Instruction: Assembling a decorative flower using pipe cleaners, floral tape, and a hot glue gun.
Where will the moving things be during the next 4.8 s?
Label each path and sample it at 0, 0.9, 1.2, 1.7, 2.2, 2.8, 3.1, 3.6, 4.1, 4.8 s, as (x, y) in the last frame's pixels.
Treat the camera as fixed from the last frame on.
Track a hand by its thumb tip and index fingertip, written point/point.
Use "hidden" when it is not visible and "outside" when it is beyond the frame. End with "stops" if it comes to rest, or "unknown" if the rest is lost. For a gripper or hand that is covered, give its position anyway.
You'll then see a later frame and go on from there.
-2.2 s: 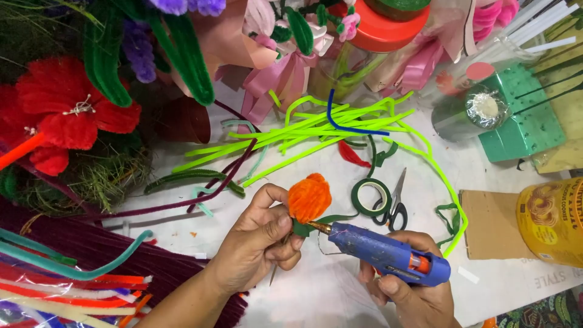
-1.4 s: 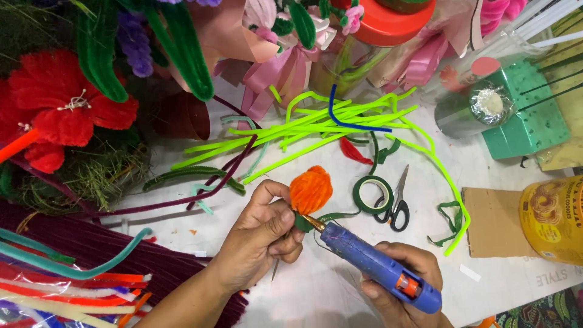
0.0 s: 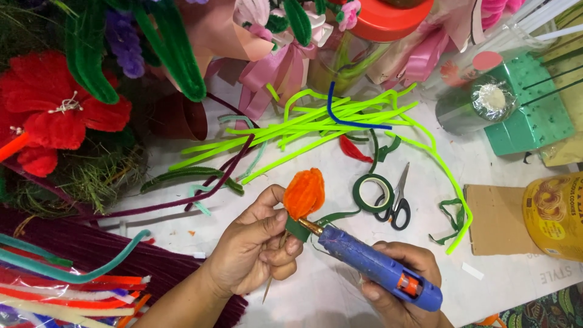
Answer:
orange pipe-cleaner flower on a stick: (303, 195) (319, 198) (329, 206) (315, 191) (317, 195) (318, 203) (316, 197) (319, 198) (326, 213) (332, 215)
blue hot glue gun: (378, 265) (491, 214) stops
strip of green floral tape: (300, 230) (309, 223) (312, 230) (318, 221) (317, 220) (349, 227) (320, 222) (320, 221) (350, 228) (353, 226)
left hand: (285, 217)/(286, 206) (293, 223)/(292, 212) (302, 233)/(300, 221) (293, 214)/(288, 210) (293, 213)/(291, 213) (293, 221)/(295, 219) (300, 226)/(291, 217) (298, 217)/(295, 222) (305, 233)/(305, 239) (324, 256)/(298, 222)
right hand: (367, 287)/(386, 251) (516, 208)/(564, 208) (341, 238)/(331, 195) (322, 233)/(329, 229) (322, 224)/(330, 225) (322, 227)/(328, 223) (323, 226)/(329, 225) (324, 226)/(332, 225) (324, 232)/(320, 212) (332, 234)/(329, 207)

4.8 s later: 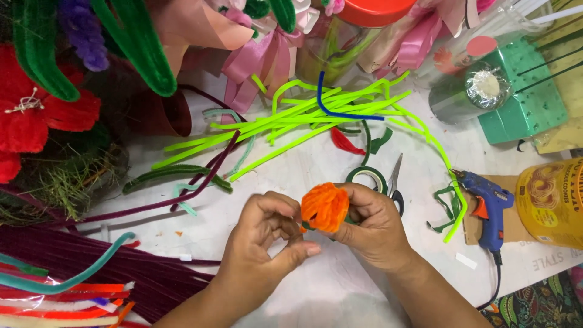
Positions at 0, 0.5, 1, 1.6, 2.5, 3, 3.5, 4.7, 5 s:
strip of green floral tape: (346, 220) (343, 218) (344, 217) (312, 226) (313, 220) stops
left hand: (317, 251)/(289, 217) (294, 229)/(296, 226) (297, 228)/(298, 230) (301, 234)/(298, 236) (300, 232)/(303, 231) (300, 233)/(300, 241) (300, 235)/(300, 239) (305, 231)/(301, 238) (302, 230)/(298, 239)
right hand: (325, 228)/(321, 200) (318, 226)/(317, 200) (318, 224)/(319, 206) (319, 230)/(313, 212) (317, 231)/(316, 209) (317, 231)/(323, 194) (320, 227)/(329, 178) (316, 231)/(335, 148) (314, 232)/(328, 157)

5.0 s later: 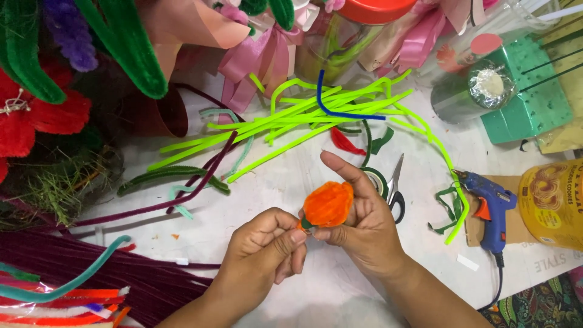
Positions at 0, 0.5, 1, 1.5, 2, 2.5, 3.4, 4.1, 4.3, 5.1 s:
orange pipe-cleaner flower on a stick: (327, 205) (328, 206) (326, 204) (298, 213) (298, 215) (284, 251) (306, 180) (319, 184) stops
strip of green floral tape: (308, 223) (309, 227) (312, 228) (327, 232) (329, 232) (325, 258) (298, 204) (309, 210) (304, 210) (304, 213)
left hand: (301, 232)/(297, 241) (303, 235)/(295, 240) (308, 239)/(308, 244) (308, 236)/(289, 182) (321, 254)/(272, 171) (308, 258)/(309, 222) (291, 216)/(298, 222) (309, 230)/(308, 211) (296, 223)/(300, 229) (298, 225)/(299, 236)
right hand: (314, 235)/(328, 158) (317, 234)/(318, 160) (314, 234)/(321, 160) (301, 238)/(313, 170) (303, 239)/(315, 170) (304, 260)/(314, 194) (305, 208)/(313, 153) (309, 214)/(321, 152) (304, 216)/(318, 154) (306, 219)/(314, 154)

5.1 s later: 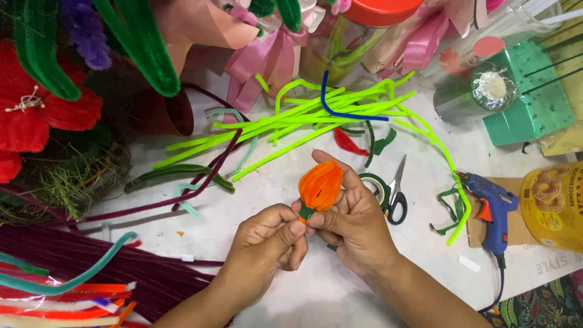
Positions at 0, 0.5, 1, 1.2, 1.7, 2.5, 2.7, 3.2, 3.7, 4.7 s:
orange pipe-cleaner flower on a stick: (320, 187) (323, 184) (321, 181) (325, 185) (340, 179) (325, 173) (327, 173) (326, 178) (316, 169) (316, 169)
strip of green floral tape: (307, 212) (308, 207) (305, 205) (307, 208) (321, 199) (309, 196) (310, 196) (308, 207) stops
left hand: (301, 224)/(301, 235) (299, 222)/(304, 232) (294, 216)/(299, 227) (298, 219)/(302, 233) (305, 224)/(311, 219) (291, 217)/(296, 220) (291, 217)/(296, 220) (280, 221)/(284, 213) (279, 217)/(279, 209) (283, 219)/(282, 217)
right hand: (309, 218)/(317, 154) (308, 211)/(329, 155) (311, 212)/(322, 164) (310, 215)/(311, 160) (318, 207)/(336, 159) (315, 210)/(326, 169) (314, 210)/(327, 168) (321, 207)/(314, 190) (320, 214)/(325, 205) (328, 212)/(321, 205)

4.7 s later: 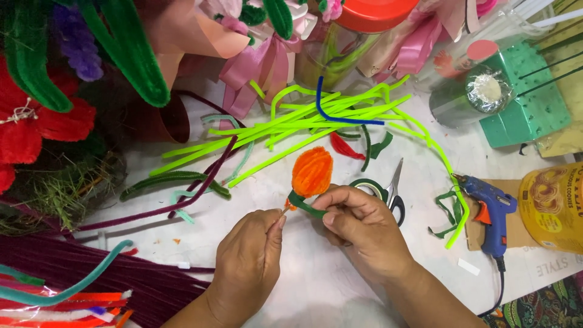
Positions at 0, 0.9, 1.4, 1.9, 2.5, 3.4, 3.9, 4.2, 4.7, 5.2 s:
orange pipe-cleaner flower on a stick: (312, 173) (319, 178) (321, 181) (318, 178) (319, 179) (332, 187) (338, 188) (326, 179) stops
left hand: (279, 224)/(279, 221) (281, 227)/(285, 224) (283, 229)/(286, 228) (283, 226)/(284, 228) (283, 228)/(287, 224) (295, 231)/(298, 234) (293, 232)/(294, 226) (285, 225)/(286, 221) (290, 224)/(294, 228) (296, 225)/(299, 234)
right hand: (325, 216)/(318, 209) (320, 210)/(328, 212) (317, 217)/(319, 201) (316, 217)/(321, 208) (313, 212)/(315, 203) (314, 216)/(305, 206) (312, 214)/(309, 201) (312, 214)/(318, 223) (311, 209)/(302, 200) (314, 206)/(304, 196)

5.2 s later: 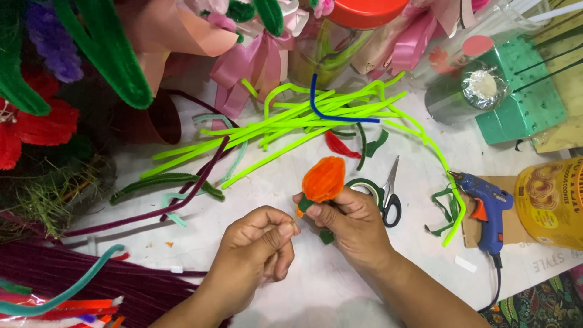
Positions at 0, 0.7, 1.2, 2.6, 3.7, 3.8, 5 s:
orange pipe-cleaner flower on a stick: (322, 180) (316, 168) (325, 174) (344, 172) (283, 211) (283, 212) (265, 212)
strip of green floral tape: (305, 203) (304, 197) (312, 202) (323, 195) (314, 239) (315, 240) (316, 226)
left hand: (291, 226)/(294, 234) (285, 227)/(287, 233) (293, 230)/(297, 239) (306, 245)/(303, 230) (308, 243)/(278, 191) (301, 235)/(281, 192) (288, 230)/(275, 207)
right hand: (310, 206)/(300, 195) (313, 203)/(314, 210) (317, 210)/(302, 202) (318, 204)/(320, 205) (285, 245)/(290, 249) (284, 246)/(287, 250) (294, 235)/(293, 236)

